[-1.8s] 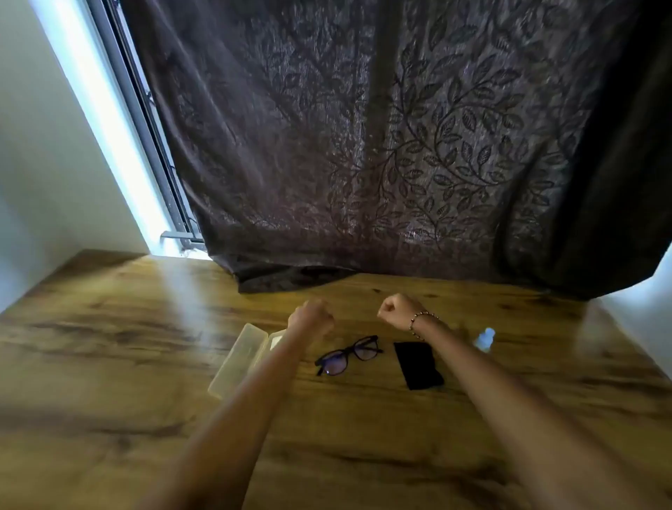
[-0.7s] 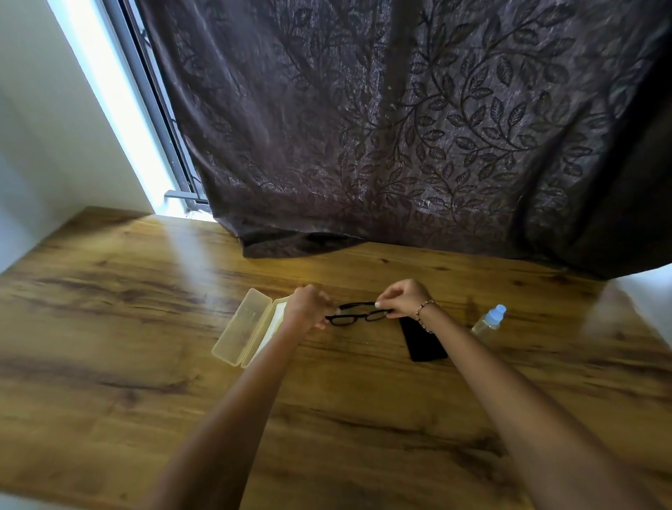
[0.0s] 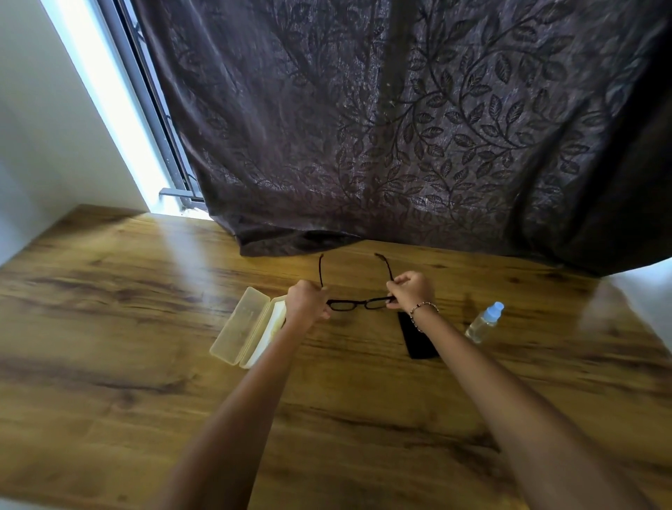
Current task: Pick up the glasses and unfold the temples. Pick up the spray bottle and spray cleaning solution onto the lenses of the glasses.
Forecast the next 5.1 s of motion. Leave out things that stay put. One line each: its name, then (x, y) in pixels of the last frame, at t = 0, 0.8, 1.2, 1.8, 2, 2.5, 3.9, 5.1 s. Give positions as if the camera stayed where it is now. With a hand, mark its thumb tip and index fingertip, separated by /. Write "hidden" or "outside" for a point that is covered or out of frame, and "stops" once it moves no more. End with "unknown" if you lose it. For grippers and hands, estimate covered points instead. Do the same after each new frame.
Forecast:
black-framed glasses: (360, 303) (386, 294) (380, 272) (380, 267) (380, 266) (379, 263) (374, 262) (365, 264)
small spray bottle with blue top: (484, 323) (484, 323) (484, 323) (473, 312) (445, 328) (410, 348) (404, 330) (375, 274)
left hand: (326, 288)/(324, 297) (355, 299)/(358, 294) (348, 278)/(352, 289) (344, 274)/(350, 281) (344, 273)/(350, 280) (345, 273)/(349, 280) (341, 271)/(343, 282) (337, 267)/(341, 279)
right hand: (388, 286)/(392, 285) (403, 276)/(406, 281) (444, 289)/(454, 280) (464, 299)/(488, 293) (446, 294)/(439, 307) (383, 336)/(391, 321) (400, 318)/(387, 307) (369, 281)/(365, 252)

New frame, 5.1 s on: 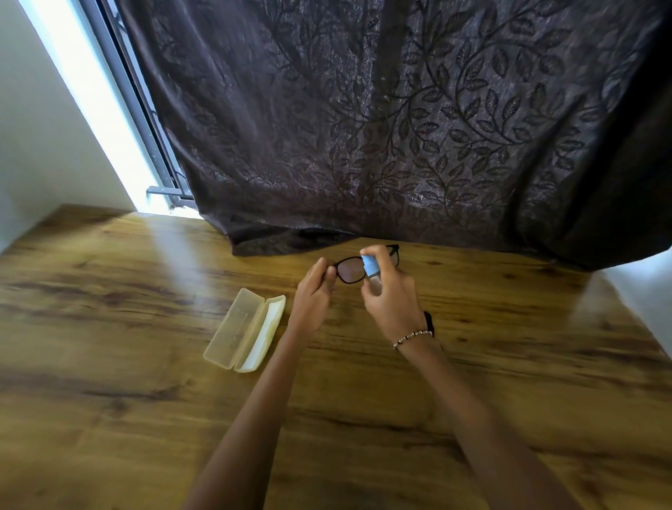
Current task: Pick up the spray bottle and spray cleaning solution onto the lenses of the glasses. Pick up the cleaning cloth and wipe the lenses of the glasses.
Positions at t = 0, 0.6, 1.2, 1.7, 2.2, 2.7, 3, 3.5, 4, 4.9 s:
small spray bottle with blue top: (375, 280) (372, 287) (378, 280) (383, 280) (409, 275) (406, 273) (405, 271) (407, 268) (463, 303) (461, 302)
black cleaning cloth: (429, 324) (429, 324) (429, 324) (429, 324) (429, 324) (429, 324) (429, 324) (429, 324) (429, 324) (416, 328)
right hand: (366, 281)/(362, 252) (362, 290)/(359, 255) (370, 286)/(367, 248) (372, 285)/(373, 246) (404, 279)/(401, 245) (398, 281)/(394, 245) (399, 279)/(395, 240) (397, 272)/(398, 238) (456, 300)/(479, 275) (416, 318)/(429, 311)

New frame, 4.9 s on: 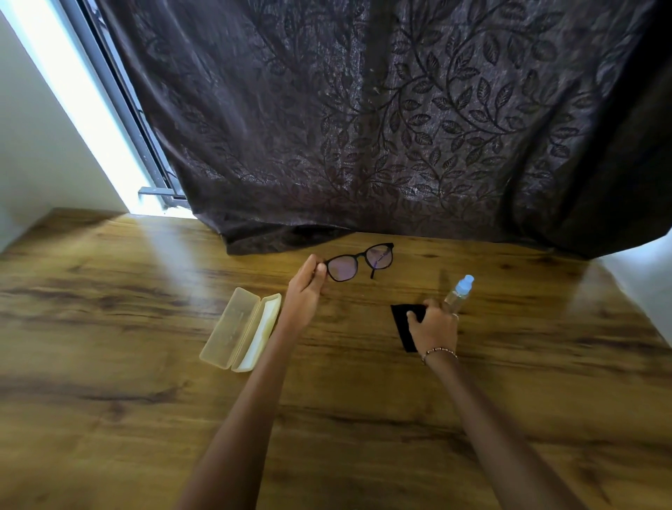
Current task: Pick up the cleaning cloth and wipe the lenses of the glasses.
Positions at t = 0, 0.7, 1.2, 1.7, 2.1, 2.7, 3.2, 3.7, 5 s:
black-framed glasses: (360, 260) (366, 261) (362, 253) (368, 250) (361, 247) (356, 241) (364, 238) (356, 234) (352, 253)
black cleaning cloth: (407, 326) (395, 281) (350, 273) (343, 256) (340, 244) (330, 246) (343, 245) (323, 239) (394, 243)
left hand: (324, 265)/(326, 278) (330, 267)/(333, 278) (326, 257)/(327, 256) (326, 257)/(326, 250) (324, 255)/(327, 251) (314, 253)/(318, 250) (315, 257)/(321, 241) (309, 247)/(323, 246) (310, 255)/(322, 245)
right hand: (413, 311)/(426, 304) (395, 270)/(399, 263) (356, 280)/(354, 257) (347, 280)/(342, 258) (348, 281)/(350, 259) (342, 284)/(340, 254) (338, 276)/(327, 246) (350, 274)/(341, 244) (406, 244)/(401, 243)

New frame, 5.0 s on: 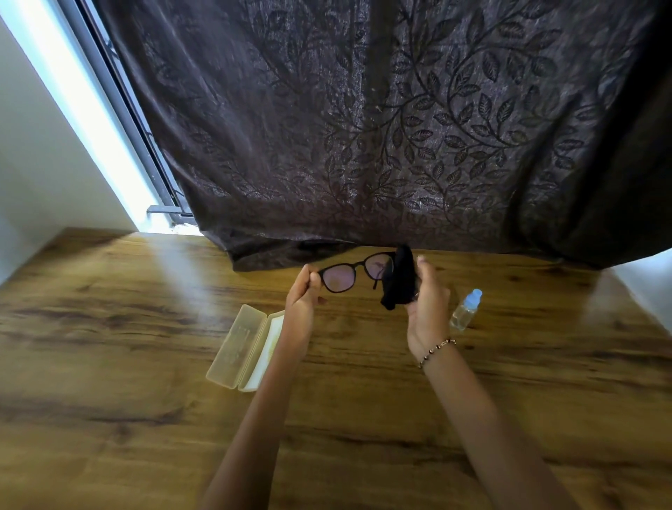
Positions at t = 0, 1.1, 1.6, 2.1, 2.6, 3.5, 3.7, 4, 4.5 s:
black cleaning cloth: (399, 278) (391, 285) (368, 276) (380, 273) (374, 280) (378, 275) (398, 264) (398, 263) (417, 282)
left hand: (316, 273)/(327, 262) (356, 272)/(355, 274) (347, 264)/(357, 266) (346, 264)/(358, 266) (344, 258)/(352, 264) (336, 260)/(353, 257) (338, 257)/(351, 256) (343, 254)/(354, 256) (339, 256)/(348, 262)
right hand: (412, 259)/(406, 259) (393, 267)/(398, 265) (378, 296)/(369, 276) (383, 292)/(376, 266) (376, 299)/(372, 276) (381, 293)/(371, 269) (397, 278)/(390, 253) (397, 274)/(390, 249) (418, 279)/(414, 269)

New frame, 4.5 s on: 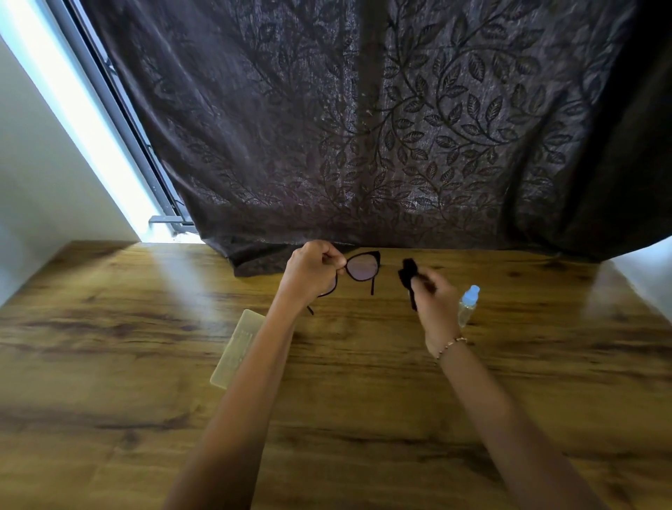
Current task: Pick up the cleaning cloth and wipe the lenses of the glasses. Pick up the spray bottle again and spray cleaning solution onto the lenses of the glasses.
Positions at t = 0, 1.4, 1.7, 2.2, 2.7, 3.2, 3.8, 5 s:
black-framed glasses: (345, 270) (344, 276) (355, 281) (373, 286) (370, 272) (371, 275) stops
small spray bottle with blue top: (467, 306) (467, 306) (467, 306) (463, 307) (416, 327) (382, 293) (374, 282) (411, 288)
black cleaning cloth: (410, 279) (402, 345) stops
left hand: (336, 258)/(345, 263) (335, 253)/(339, 251) (328, 264)/(329, 260) (331, 273)/(337, 266) (333, 269)/(336, 259) (339, 276)/(341, 262) stops
right hand: (415, 278)/(411, 268) (366, 254)/(361, 247) (455, 256)/(462, 241) (451, 313)/(469, 276) (410, 321)/(424, 292) (360, 299)/(366, 263) (359, 299)/(362, 251) (407, 292)/(404, 255)

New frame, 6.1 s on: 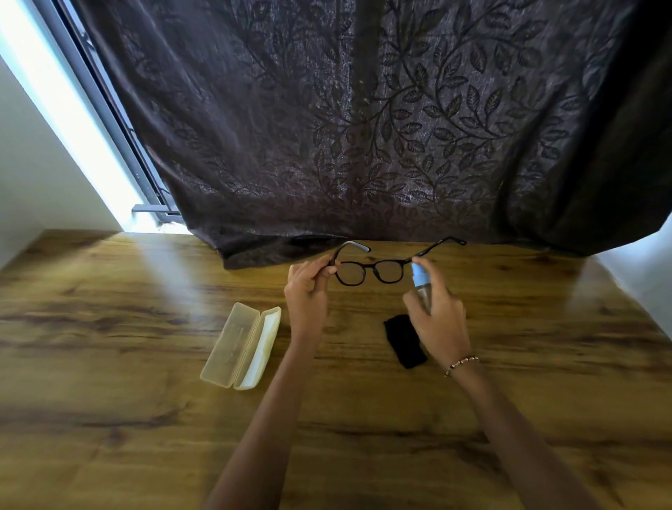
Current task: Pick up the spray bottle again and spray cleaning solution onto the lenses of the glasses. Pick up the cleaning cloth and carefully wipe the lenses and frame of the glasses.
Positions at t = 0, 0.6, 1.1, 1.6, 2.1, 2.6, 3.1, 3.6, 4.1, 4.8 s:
small spray bottle with blue top: (423, 289) (465, 301) stops
black cleaning cloth: (404, 341) (404, 341) (404, 341) (404, 341) (403, 340) (372, 273) (359, 269) (347, 280) (363, 273) (368, 278)
left hand: (330, 268)/(331, 258) (329, 272)/(332, 263) (333, 275)/(337, 266) (330, 275)/(329, 273) (322, 277)/(325, 276) (326, 284)/(332, 280) (325, 281)/(330, 280) (315, 275)/(324, 272) (317, 267)/(323, 266) (324, 266)/(329, 268)
right hand: (410, 292)/(412, 261) (451, 304)/(465, 294) (420, 273)/(427, 257) (411, 257)/(410, 252) (396, 334)/(400, 328) (371, 283)/(371, 269) (364, 297)/(359, 275) (344, 302)/(343, 285) (353, 297)/(357, 284) (358, 296)/(355, 280)

